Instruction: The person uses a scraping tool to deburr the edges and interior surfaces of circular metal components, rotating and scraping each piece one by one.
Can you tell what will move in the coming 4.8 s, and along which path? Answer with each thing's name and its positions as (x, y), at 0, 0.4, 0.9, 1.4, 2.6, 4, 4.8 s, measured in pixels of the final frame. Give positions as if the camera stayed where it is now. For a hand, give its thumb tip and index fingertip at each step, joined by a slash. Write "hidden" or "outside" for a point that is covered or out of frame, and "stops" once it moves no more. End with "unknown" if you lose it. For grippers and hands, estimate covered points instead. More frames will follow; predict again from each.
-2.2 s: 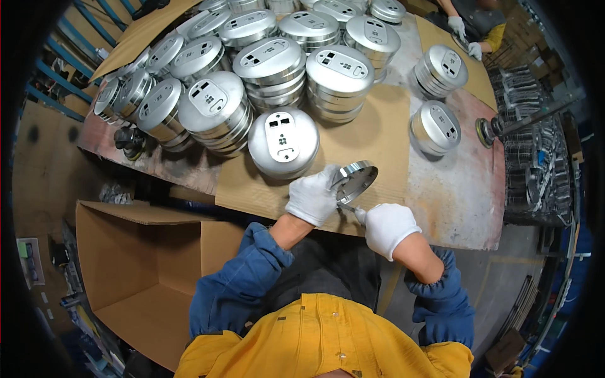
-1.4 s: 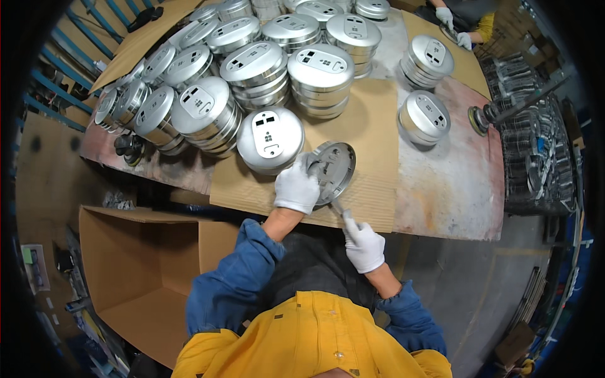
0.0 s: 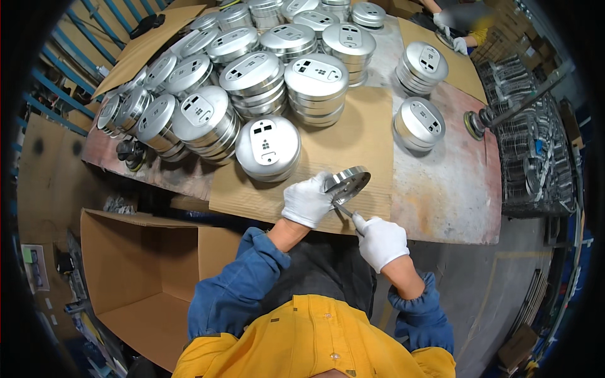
round silver metal cover: (346, 185) (347, 185) (336, 182) (342, 186) (343, 185) (340, 194) (333, 187)
metal scraping file: (350, 215) (347, 211) (344, 217) (345, 216) (345, 212) (377, 199) (344, 217)
left hand: (333, 189)/(327, 178) (335, 187)/(327, 177) (331, 179)/(317, 173) (335, 187)/(322, 178) (336, 186)/(323, 179) (333, 189)/(324, 180) (324, 184)/(315, 180)
right hand: (363, 231)/(358, 219) (361, 224)/(360, 221) (355, 244)/(349, 221) (361, 238)/(353, 221) (363, 224)/(359, 221) (361, 217)/(386, 200) (357, 237)/(354, 221)

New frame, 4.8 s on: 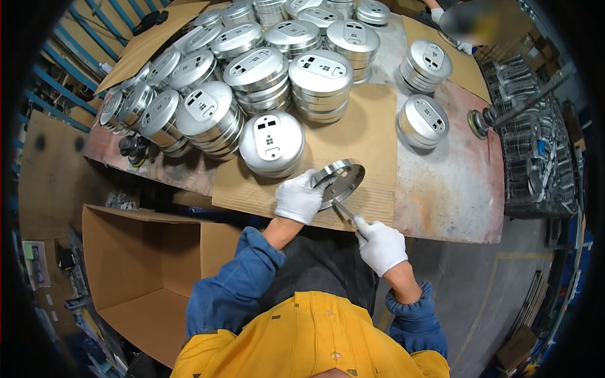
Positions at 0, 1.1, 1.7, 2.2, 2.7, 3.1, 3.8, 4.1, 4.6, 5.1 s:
metal scraping file: (348, 214) (340, 218) (341, 221) (341, 214) (339, 219) (374, 205) (377, 200) (347, 221) (342, 217) (340, 221)
left hand: (328, 180)/(319, 176) (323, 181)/(316, 177) (327, 183)/(319, 178) (326, 188)/(321, 181) (324, 184)/(317, 179) (322, 180)/(316, 177) (325, 183)/(312, 179) (324, 190)/(315, 183) (323, 193)/(318, 185) (320, 187)/(312, 179)
right hand: (361, 234)/(358, 218) (350, 250)/(346, 222) (354, 240)/(349, 225) (357, 230)/(351, 219) (352, 246)/(346, 222) (355, 224)/(380, 205) (373, 217)/(382, 195) (358, 242)/(356, 225) (357, 235)/(356, 228) (351, 249)/(349, 225)

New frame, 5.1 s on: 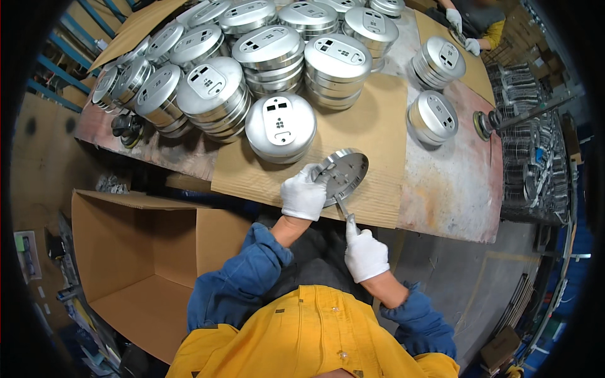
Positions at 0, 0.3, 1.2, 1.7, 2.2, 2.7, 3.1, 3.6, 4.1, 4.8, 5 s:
metal scraping file: (344, 211) (352, 210) (346, 208) (341, 211) (394, 172) (368, 204) (344, 212) (343, 209) (343, 213) stops
left hand: (327, 175)/(319, 167) (326, 174)/(318, 168) (334, 180)/(324, 173) (326, 173)/(316, 166) (336, 181)/(328, 168) (326, 177)/(319, 168) (329, 186)/(322, 177) (331, 183)/(322, 178) (324, 179)/(317, 172) (330, 187)/(320, 180) (329, 181)/(319, 179)
right hand: (355, 240)/(353, 216) (360, 235)/(356, 214) (362, 226)/(354, 213) (348, 235)/(350, 211) (372, 194)/(387, 171) (372, 225)/(373, 203) (355, 232)/(353, 219) (360, 227)/(354, 215) (347, 236)/(346, 214) (357, 226)/(352, 218) (352, 235)/(347, 218)

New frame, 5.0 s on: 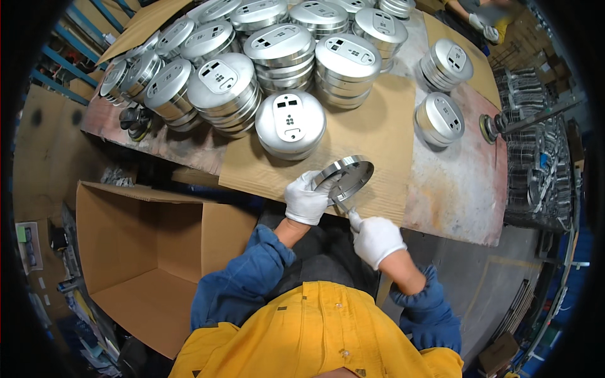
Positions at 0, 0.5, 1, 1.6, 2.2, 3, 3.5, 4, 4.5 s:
round silver metal cover: (344, 180) (350, 197) (348, 137) (294, 117) (303, 118) (292, 118) stops
metal scraping file: (346, 211) (400, 210) (408, 135) (340, 90) (416, 105) (472, 124) (461, 146) (477, 179) (420, 208)
round silver metal cover: (443, 117) (443, 117) (443, 117) (443, 117) (443, 117) (443, 117) (443, 149) (459, 175) (361, 189)
short stack of silver metal covers: (438, 125) (438, 125) (438, 125) (438, 125) (438, 125) (438, 125) (433, 156) (439, 165) (439, 165)
left hand: (337, 179)/(327, 177) (334, 197)/(341, 188) (285, 156)/(268, 134) (275, 122)/(259, 118) (275, 124)/(260, 118) (393, 137)/(373, 118) (429, 147)/(403, 128) (435, 175)/(412, 145) (338, 186)/(338, 182)
right hand: (358, 233)/(354, 216) (388, 220)/(385, 215) (376, 142)/(384, 138) (331, 105)/(342, 105) (324, 113)/(331, 116) (469, 121)/(463, 123) (456, 147)/(448, 149) (466, 177)/(462, 184) (397, 210)/(408, 199)

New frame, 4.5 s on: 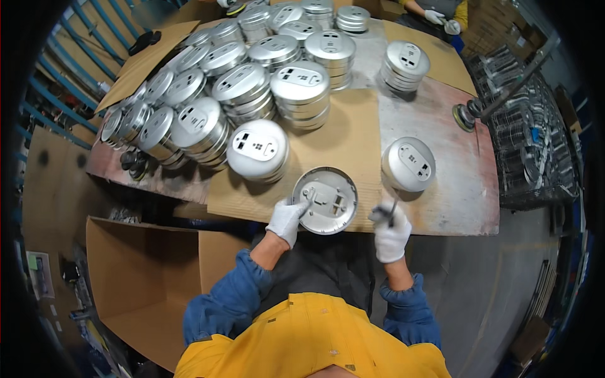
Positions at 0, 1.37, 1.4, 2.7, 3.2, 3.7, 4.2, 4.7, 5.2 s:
metal scraping file: (392, 210) (326, 227) (327, 227) (324, 229) (327, 233) (372, 177) (341, 221) (334, 219) (332, 223)
round silver metal cover: (325, 200) (307, 197) (307, 198) (305, 202) (296, 198) (321, 205) (317, 191) (322, 192) (315, 190)
left hand: (310, 202)/(311, 199) (306, 208)/(295, 198) (307, 208)/(297, 199) (306, 213)/(298, 203) (293, 204)/(287, 200) (314, 200)/(306, 191) (316, 190)/(307, 188) (321, 198)/(315, 190) (316, 191)/(309, 186)
right hand: (369, 216)/(377, 203) (345, 241)/(341, 231) (345, 241)/(342, 231) (344, 244)/(336, 233) (337, 250)/(333, 231) (355, 203)/(366, 178) (355, 238)/(351, 221) (349, 232)/(346, 224) (349, 244)/(343, 225)

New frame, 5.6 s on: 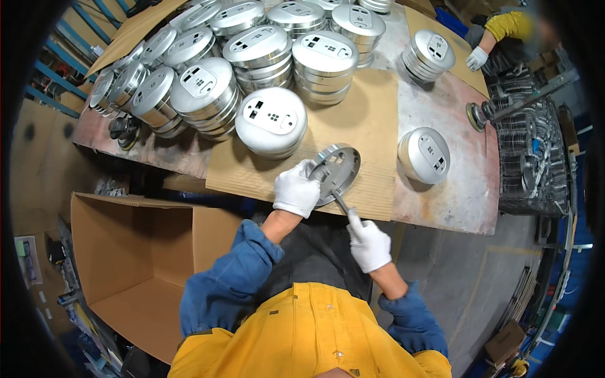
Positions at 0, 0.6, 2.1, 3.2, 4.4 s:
metal scraping file: (344, 207) (343, 206) (341, 208) (384, 174) (337, 209)
round silver metal cover: (334, 174) (344, 179) (340, 178) (327, 180) (339, 187)
left hand: (323, 170)/(314, 166) (334, 181)/(325, 174) (326, 181)/(319, 173) (326, 170)/(312, 167) (324, 184)/(320, 176)
right hand: (352, 229)/(351, 208) (363, 223)/(355, 210) (362, 229)/(350, 211) (381, 200)/(389, 175) (355, 228)/(352, 221)

